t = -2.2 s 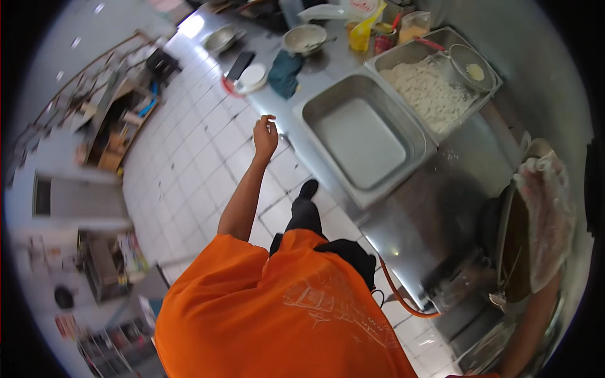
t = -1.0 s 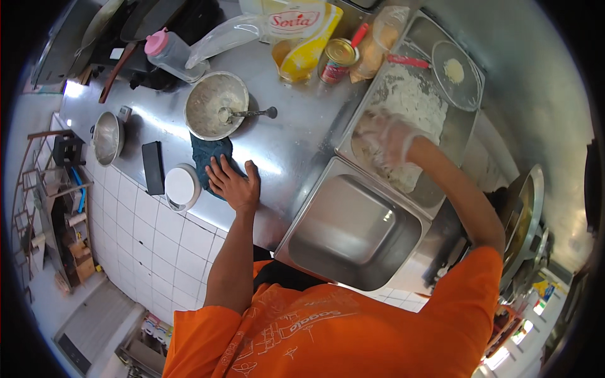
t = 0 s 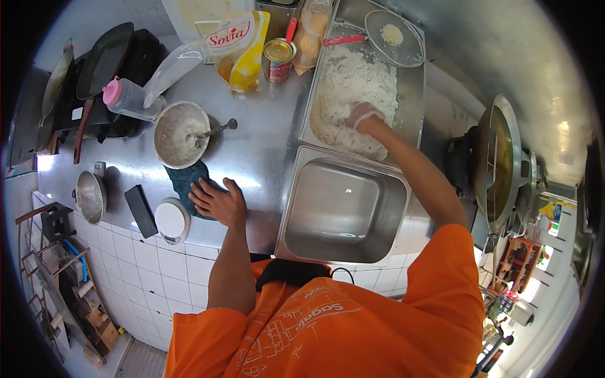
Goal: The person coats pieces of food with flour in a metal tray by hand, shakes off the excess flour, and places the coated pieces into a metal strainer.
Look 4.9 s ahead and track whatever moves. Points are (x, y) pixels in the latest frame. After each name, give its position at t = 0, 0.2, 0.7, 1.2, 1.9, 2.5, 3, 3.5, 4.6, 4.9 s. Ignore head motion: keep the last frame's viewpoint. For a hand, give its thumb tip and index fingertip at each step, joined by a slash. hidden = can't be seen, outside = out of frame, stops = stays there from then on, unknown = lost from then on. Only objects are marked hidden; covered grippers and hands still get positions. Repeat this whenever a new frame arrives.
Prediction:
pile of flour-coated food pieces: (355, 109) (357, 110) (359, 107) (354, 112) (358, 102) (360, 106) (358, 110) (356, 109) (345, 127) (350, 124)
right hand: (343, 123)/(352, 109) (364, 105)/(378, 101) (375, 104)/(383, 104) (347, 103)/(347, 85) (360, 143)/(366, 116) (358, 109)/(374, 92) (377, 103)/(390, 87) (403, 86)/(407, 67) (333, 95)/(334, 87) (370, 65)/(376, 60)

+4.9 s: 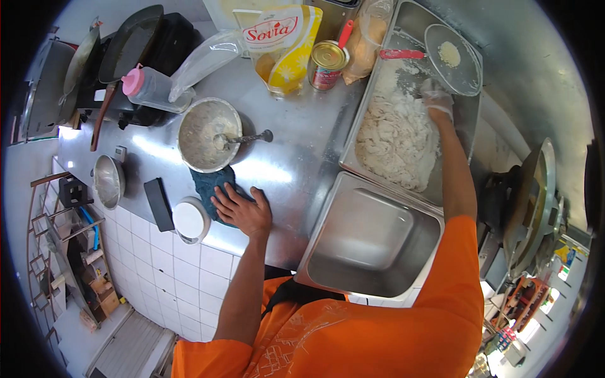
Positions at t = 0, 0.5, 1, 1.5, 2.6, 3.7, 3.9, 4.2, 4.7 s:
pile of flour-coated food pieces: (397, 142) (398, 150) (408, 128) (399, 137) (407, 123) (407, 135) (406, 127) (409, 126) (398, 127)
right hand: (427, 81)/(433, 76) (377, 104)/(378, 103) (381, 151)/(365, 138) (417, 127)/(425, 100) (393, 160)/(410, 121) (428, 142)/(439, 129) (398, 174)/(414, 164) (410, 149)/(414, 145) (402, 132)/(412, 125)

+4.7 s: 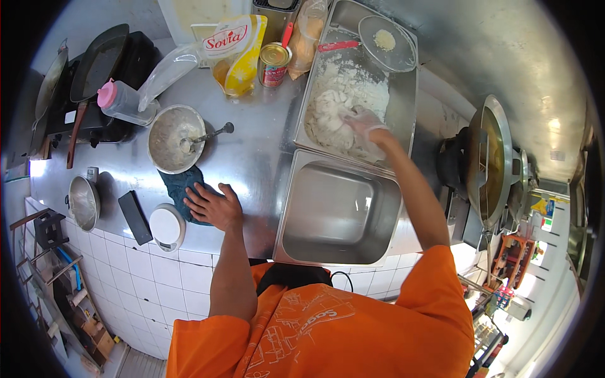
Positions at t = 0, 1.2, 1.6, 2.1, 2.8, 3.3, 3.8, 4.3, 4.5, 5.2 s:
pile of flour-coated food pieces: (340, 112) (340, 122) (348, 118) (347, 120) (343, 121) (339, 130) (345, 123) (341, 124) (349, 122) (337, 114)
right hand: (344, 114)/(353, 108) (334, 137)/(334, 111) (371, 113)/(377, 90) (371, 93)/(371, 68) (351, 93)/(360, 76) (308, 98)/(313, 95) (363, 140)/(345, 129) (336, 122)/(340, 94) (356, 112)/(363, 84) (331, 134)/(333, 100)

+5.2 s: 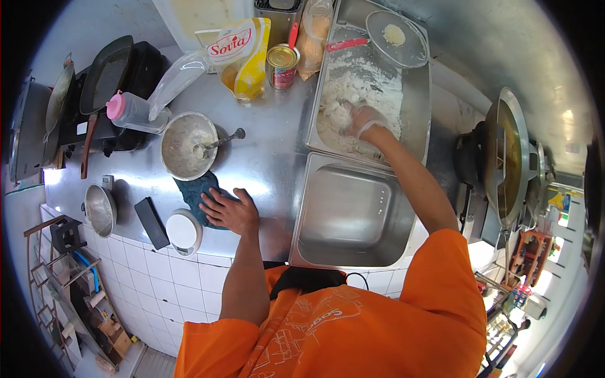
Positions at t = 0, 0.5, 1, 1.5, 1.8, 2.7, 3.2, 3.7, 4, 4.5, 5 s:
pile of flour-coated food pieces: (352, 113) (363, 121) (361, 122) (361, 122) (361, 122) (361, 122) (361, 122) (357, 131) (365, 136) (364, 127) (375, 136)
handful of flour-coated food pieces: hidden (387, 88) (411, 72) (409, 68) (379, 97) (399, 40) (391, 43) stops
right hand: (347, 134)/(348, 100) (386, 98)/(389, 73) (412, 65)/(416, 58) (410, 54)/(404, 55) (378, 99)/(383, 80) (411, 29)/(416, 20) (350, 93)/(353, 82) (327, 118)/(330, 107) (349, 111)/(347, 97) (367, 148)/(350, 120) (389, 148)/(377, 120)

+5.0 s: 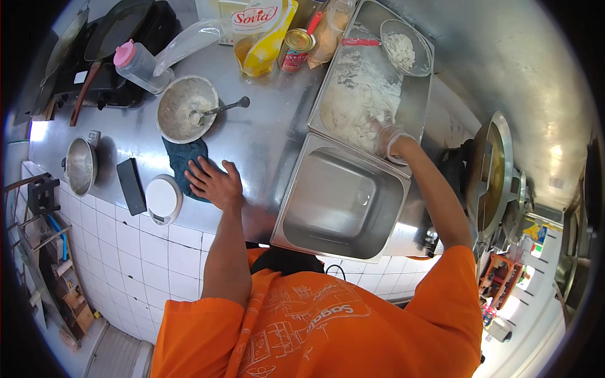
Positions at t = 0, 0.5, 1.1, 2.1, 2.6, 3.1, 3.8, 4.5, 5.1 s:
handful of flour-coated food pieces: hidden (371, 120) (413, 82) (408, 51) stops
right hand: (380, 146)/(373, 118) (374, 133)/(375, 111) (419, 74)/(433, 70) (425, 44)/(422, 39) (361, 107)/(370, 92) (362, 100)/(365, 88) (371, 132)/(373, 122) (357, 139)/(358, 134) (366, 135)/(370, 114)

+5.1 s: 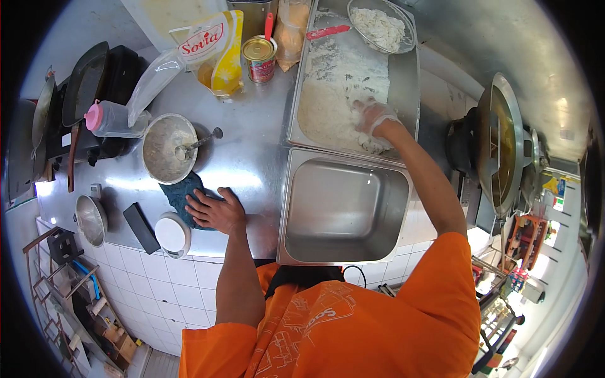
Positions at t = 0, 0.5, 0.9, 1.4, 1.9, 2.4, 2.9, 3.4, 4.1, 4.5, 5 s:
handful of flour-coated food pieces: hidden (373, 120) (385, 96) (393, 68) (392, 28) (383, 26) stops
right hand: (360, 128)/(360, 104) (366, 133)/(369, 113) (383, 109)/(387, 85) (389, 75)/(390, 67) (391, 23)/(392, 19) (373, 115)/(373, 102) (375, 140)/(377, 124) (371, 136)/(375, 115) (366, 121)/(367, 96) (376, 106)/(376, 92) (368, 93)/(372, 85)

